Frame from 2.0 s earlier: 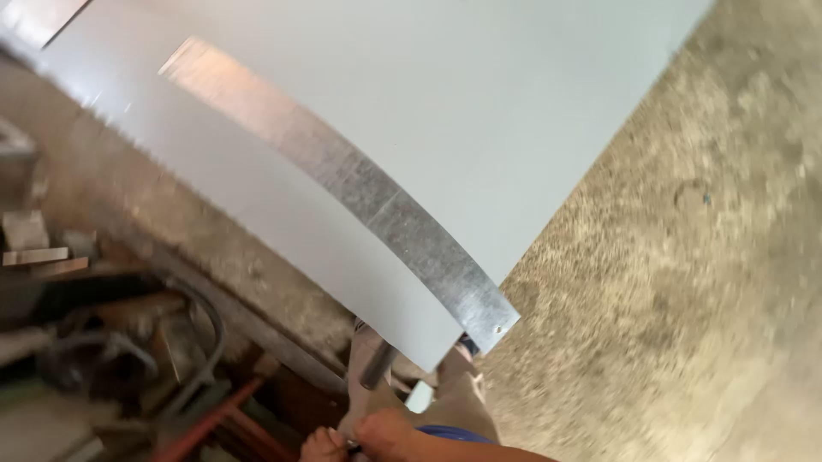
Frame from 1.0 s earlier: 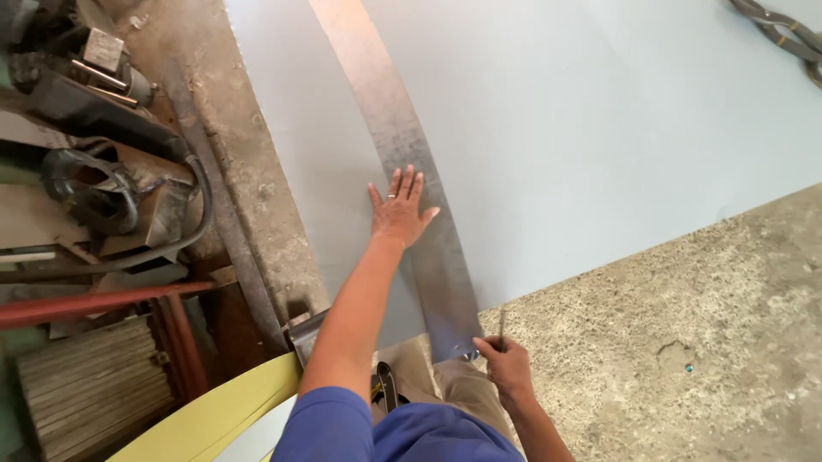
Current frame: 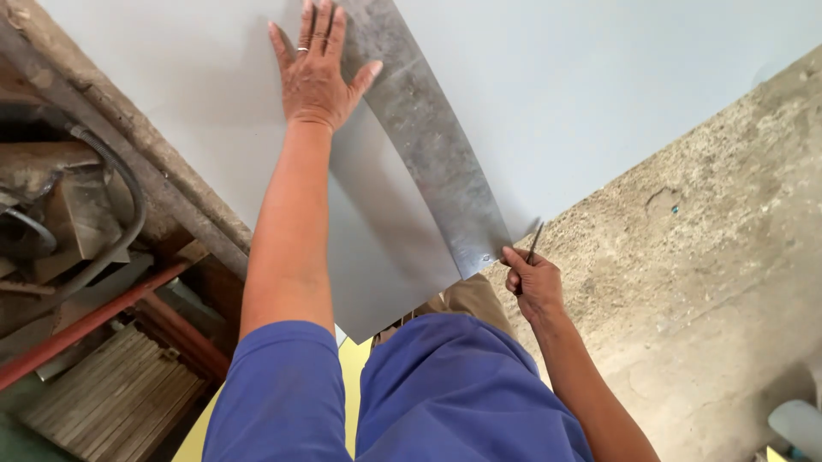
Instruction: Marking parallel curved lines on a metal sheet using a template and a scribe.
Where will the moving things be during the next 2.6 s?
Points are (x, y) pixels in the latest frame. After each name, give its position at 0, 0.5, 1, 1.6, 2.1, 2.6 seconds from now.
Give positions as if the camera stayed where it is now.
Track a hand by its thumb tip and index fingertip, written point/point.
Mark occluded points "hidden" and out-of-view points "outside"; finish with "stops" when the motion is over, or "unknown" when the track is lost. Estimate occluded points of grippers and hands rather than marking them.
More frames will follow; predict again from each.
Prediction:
curved metal template strip: (381, 54) (385, 62) (363, 12) (374, 39) (380, 41) (382, 41)
thin dark metal scribe: (532, 249) (511, 249) (517, 247) (511, 247) stops
left hand: (377, 62)/(338, 7) (377, 44)/outside (378, 43)/outside (371, 39)/outside (372, 33)/outside (374, 27)/outside
right hand: (507, 247)/(505, 251) (490, 253)/(491, 263) (496, 250)/(494, 262) (491, 253)/(487, 264) (478, 261)/(477, 269) (477, 261)/(479, 263)

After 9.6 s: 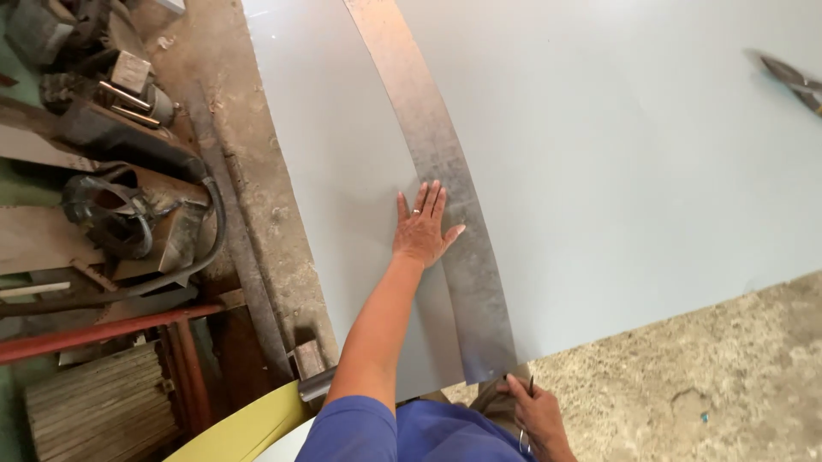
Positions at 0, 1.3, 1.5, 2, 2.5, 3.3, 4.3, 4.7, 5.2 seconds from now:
curved metal template strip: (443, 177) (490, 207) (491, 207) (485, 196) (483, 195) (483, 199) (482, 206) stops
left hand: (462, 227)/(441, 188) (475, 216)/(460, 177) (475, 216)/(460, 177) (476, 219)/(460, 182) (474, 220)/(455, 182) (472, 221)/(455, 183) (468, 213)/(452, 174) stops

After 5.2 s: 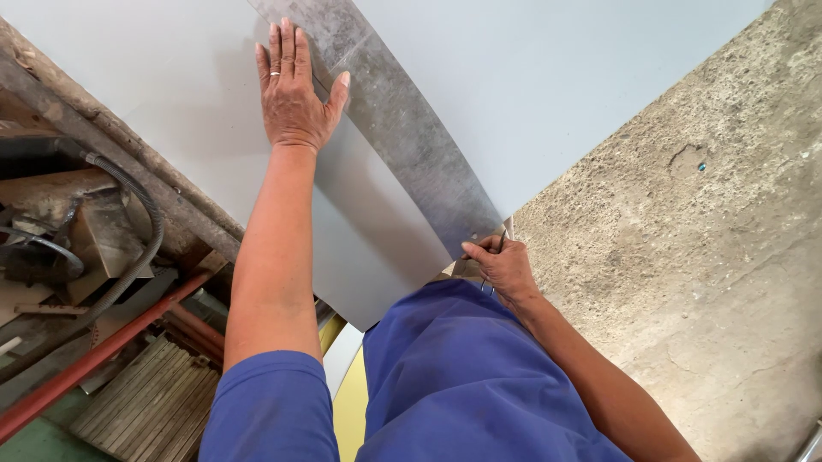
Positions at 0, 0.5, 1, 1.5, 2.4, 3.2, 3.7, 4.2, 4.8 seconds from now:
curved metal template strip: (348, 54) (352, 52) (351, 50) (349, 46) outside outside outside outside (366, 39)
thin dark metal scribe: (500, 245) (511, 242) (509, 239) (509, 237) outside outside outside (497, 109) (502, 89)
left hand: (345, 74)/(295, 29) (357, 79)/(310, 35) (354, 78)/(308, 36) (353, 79)/(306, 39) (360, 90)/outside (369, 119)/(307, 32) (366, 116)/(306, 24) (400, 81)/outside (446, 159)/(387, 43)
right hand: (466, 245)/(470, 252) (478, 243)/(484, 249) (478, 241)/(483, 246) (477, 240)/(482, 244) outside outside outside (509, 113)/(492, 101) (503, 94)/(500, 73)

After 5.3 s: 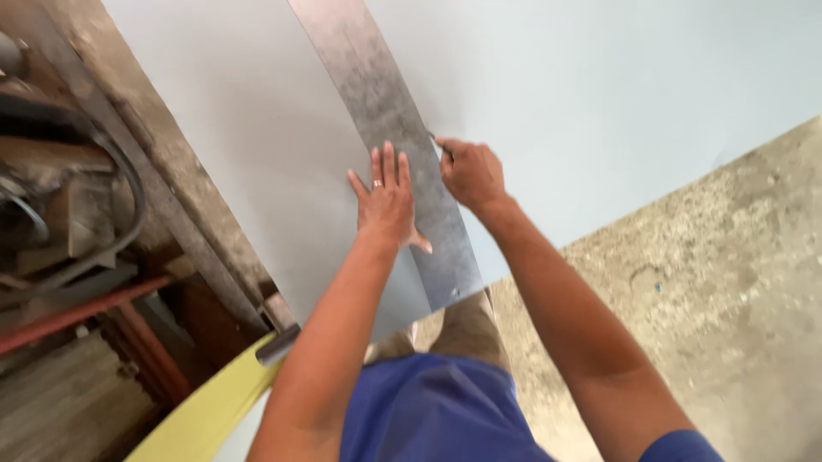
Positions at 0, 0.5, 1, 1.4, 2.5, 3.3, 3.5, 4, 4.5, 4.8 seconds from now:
curved metal template strip: (383, 115) (388, 120) (448, 128) (437, 111) (432, 110) (426, 103) (426, 101) (427, 99) (425, 113) (415, 102)
thin dark metal scribe: (443, 148) (508, 345) (510, 309) (496, 310) (495, 317) (501, 320) (502, 319) (504, 317) (494, 320) (495, 319)
left hand: (427, 251)/(398, 148) (431, 252)/(400, 149) (488, 229)/(462, 137) (423, 127)/(412, 83) (422, 121)/(394, 78) (424, 126)/(392, 85) (426, 125)/(392, 85) (424, 124)/(390, 88) (430, 121)/(387, 80) (456, 179)/(413, 64)
right hand: (447, 152)/(439, 141) (507, 334)/(498, 325) (516, 280)/(505, 280) (497, 292)/(489, 298) (492, 294)/(484, 303) (497, 298)/(493, 301) (499, 297)/(494, 300) (500, 295)/(495, 298) (491, 298)/(486, 304) (491, 300)/(485, 306)

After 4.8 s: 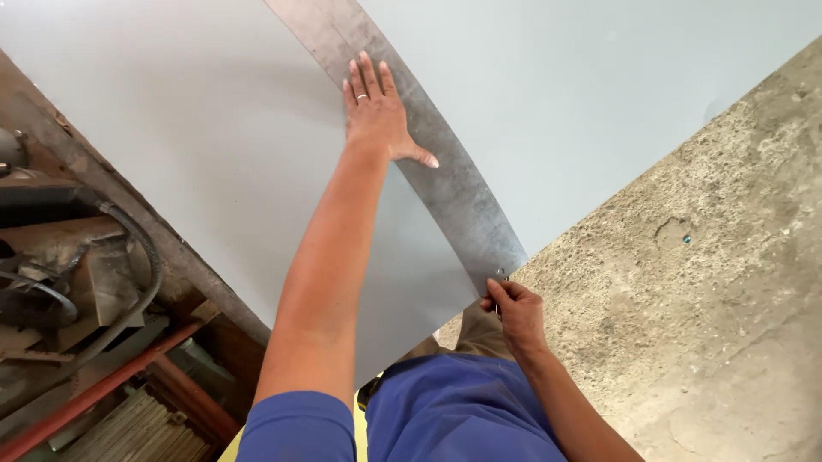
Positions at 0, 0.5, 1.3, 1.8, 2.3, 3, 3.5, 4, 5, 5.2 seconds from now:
curved metal template strip: (385, 96) (350, 31) (363, 45) (366, 43) (334, 12) (353, 15) (406, 45) (407, 63) (421, 83) (425, 81)
thin dark metal scribe: (498, 303) (533, 152) outside outside outside outside (528, 134) (543, 181) (549, 191) (565, 230)
left hand: (436, 166)/(378, 59) (435, 159)/(383, 54) (447, 196)/(414, 103) (442, 190)/(411, 94) (428, 159)/(381, 55) (436, 151)/(392, 44) (468, 144)/(416, 34) (483, 168)/(447, 68) (526, 233)/(478, 129) (526, 234)/(479, 130)
right hand: (492, 284)/(486, 291) (541, 163)/(525, 142) outside outside outside outside (537, 139)/(534, 140) (557, 190)/(551, 189) (561, 204)/(553, 198) (577, 242)/(569, 234)

